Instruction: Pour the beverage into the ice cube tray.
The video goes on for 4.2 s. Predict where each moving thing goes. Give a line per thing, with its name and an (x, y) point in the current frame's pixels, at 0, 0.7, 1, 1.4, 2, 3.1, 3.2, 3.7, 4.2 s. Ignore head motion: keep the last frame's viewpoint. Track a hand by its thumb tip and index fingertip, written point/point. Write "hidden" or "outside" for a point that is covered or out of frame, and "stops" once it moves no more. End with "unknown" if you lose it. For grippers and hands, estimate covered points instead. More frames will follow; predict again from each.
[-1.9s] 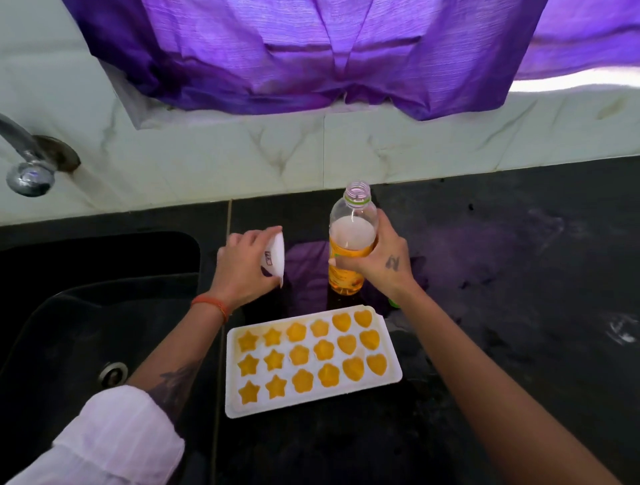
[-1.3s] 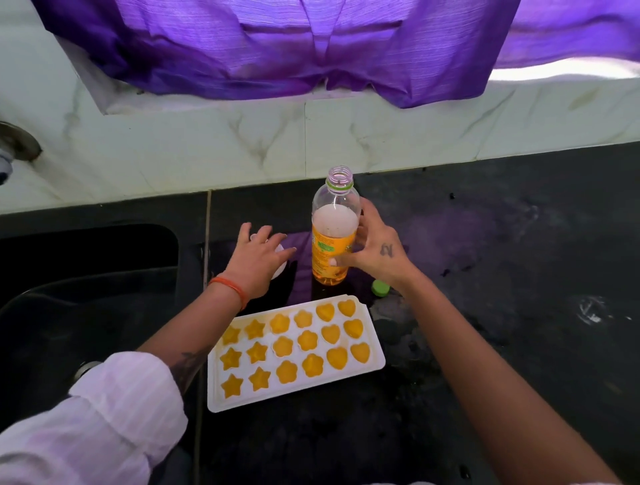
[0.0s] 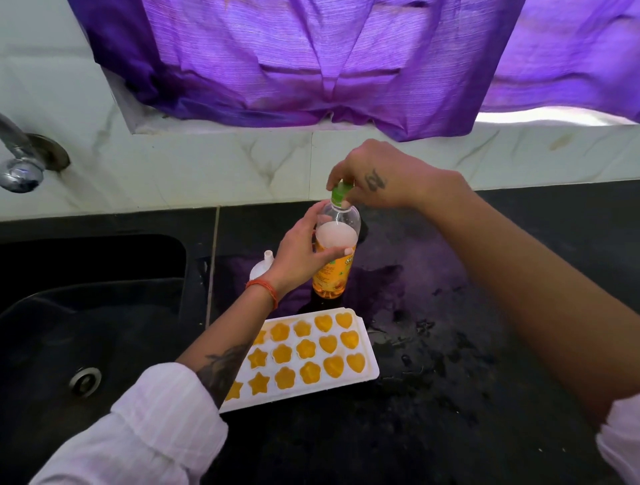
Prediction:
plastic bottle of orange drink: (334, 250) (334, 250) (334, 252) (335, 252) (335, 248) (315, 174) stops
green bottle cap: (340, 192) (338, 192) (344, 194) (342, 193) (342, 195) (317, 125) stops
small white funnel: (262, 268) (262, 268) (262, 268) (262, 268) (262, 268) (261, 233) (255, 223) (237, 178) (238, 194)
left hand: (351, 249)/(329, 200) (349, 249)/(328, 201) (347, 251)/(328, 202) (348, 251)/(329, 200) (306, 256)/(290, 205) (270, 264)/(267, 256) (265, 253)/(263, 245) (250, 205)/(244, 185) (226, 248)/(219, 233)
right hand: (339, 191)/(329, 181) (325, 197)/(343, 185) (341, 198)/(326, 179) (323, 193)/(348, 183) (320, 276)/(353, 235) (301, 204)/(332, 178) (305, 213)/(334, 188) (253, 208)/(259, 204) (264, 213)/(272, 200)

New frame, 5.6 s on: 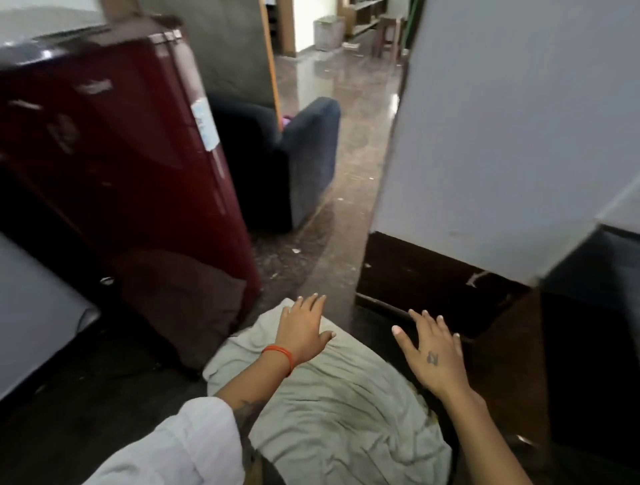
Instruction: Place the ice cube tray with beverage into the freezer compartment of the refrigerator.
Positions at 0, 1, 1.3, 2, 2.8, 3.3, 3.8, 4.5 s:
maroon refrigerator door: (140, 190) (124, 181) (148, 187) (238, 217) (258, 173) (303, 161) stops
left hand: (335, 327)/(322, 291) (57, 261)/(8, 244) (71, 254)/(11, 237) (237, 260)/(212, 256) (336, 190)/(329, 141) (370, 158)/(364, 119) (571, 301)/(605, 264) outside
right hand: (396, 326)/(411, 308) (12, 207)/(39, 199) (40, 210)/(63, 205) (236, 227)/(239, 201) (363, 185)/(365, 152) (432, 198)/(449, 178) outside unknown

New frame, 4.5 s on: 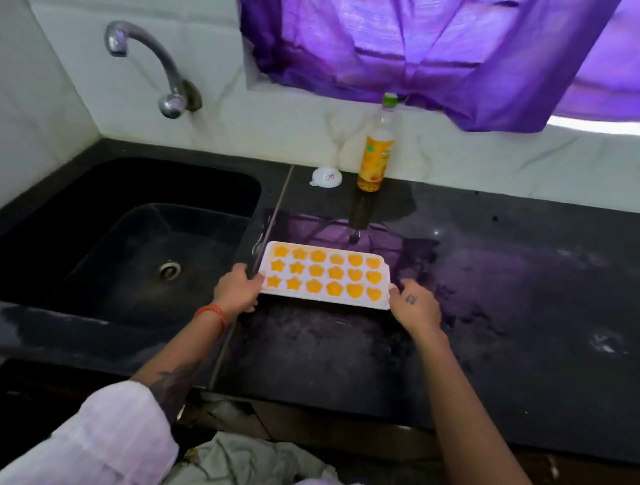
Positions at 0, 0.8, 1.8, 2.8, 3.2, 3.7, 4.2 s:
white ice cube tray: (325, 275) (297, 277) outside hidden hidden hidden hidden
left hand: (262, 272)/(247, 268) (226, 283)/(231, 286) outside unknown
right hand: (393, 285)/(402, 284) (367, 284)/(363, 288) outside unknown

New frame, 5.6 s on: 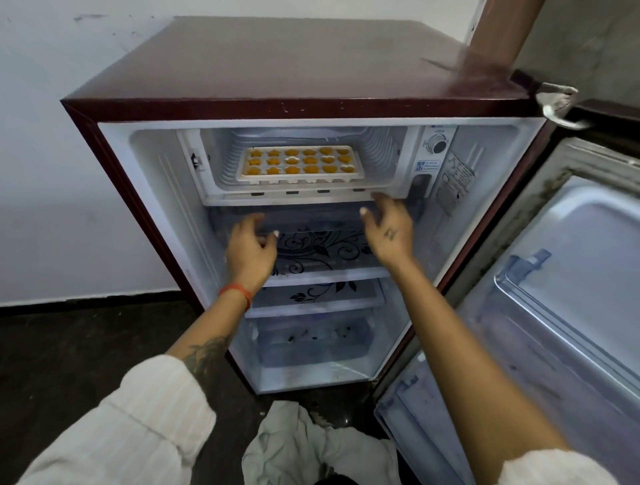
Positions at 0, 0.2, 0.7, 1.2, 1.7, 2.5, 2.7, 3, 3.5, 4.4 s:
maroon refrigerator door: (545, 310) (545, 310) (545, 310) outside outside outside outside (284, 407) (302, 302) (259, 302)
left hand: (274, 230)/(263, 216) (304, 296)/(300, 279) outside/(397, 446) outside outside outside outside outside (147, 368)/(112, 289) (237, 473)/(250, 434)
right hand: (364, 208)/(372, 194) (373, 282)/(385, 262) outside outside outside unknown

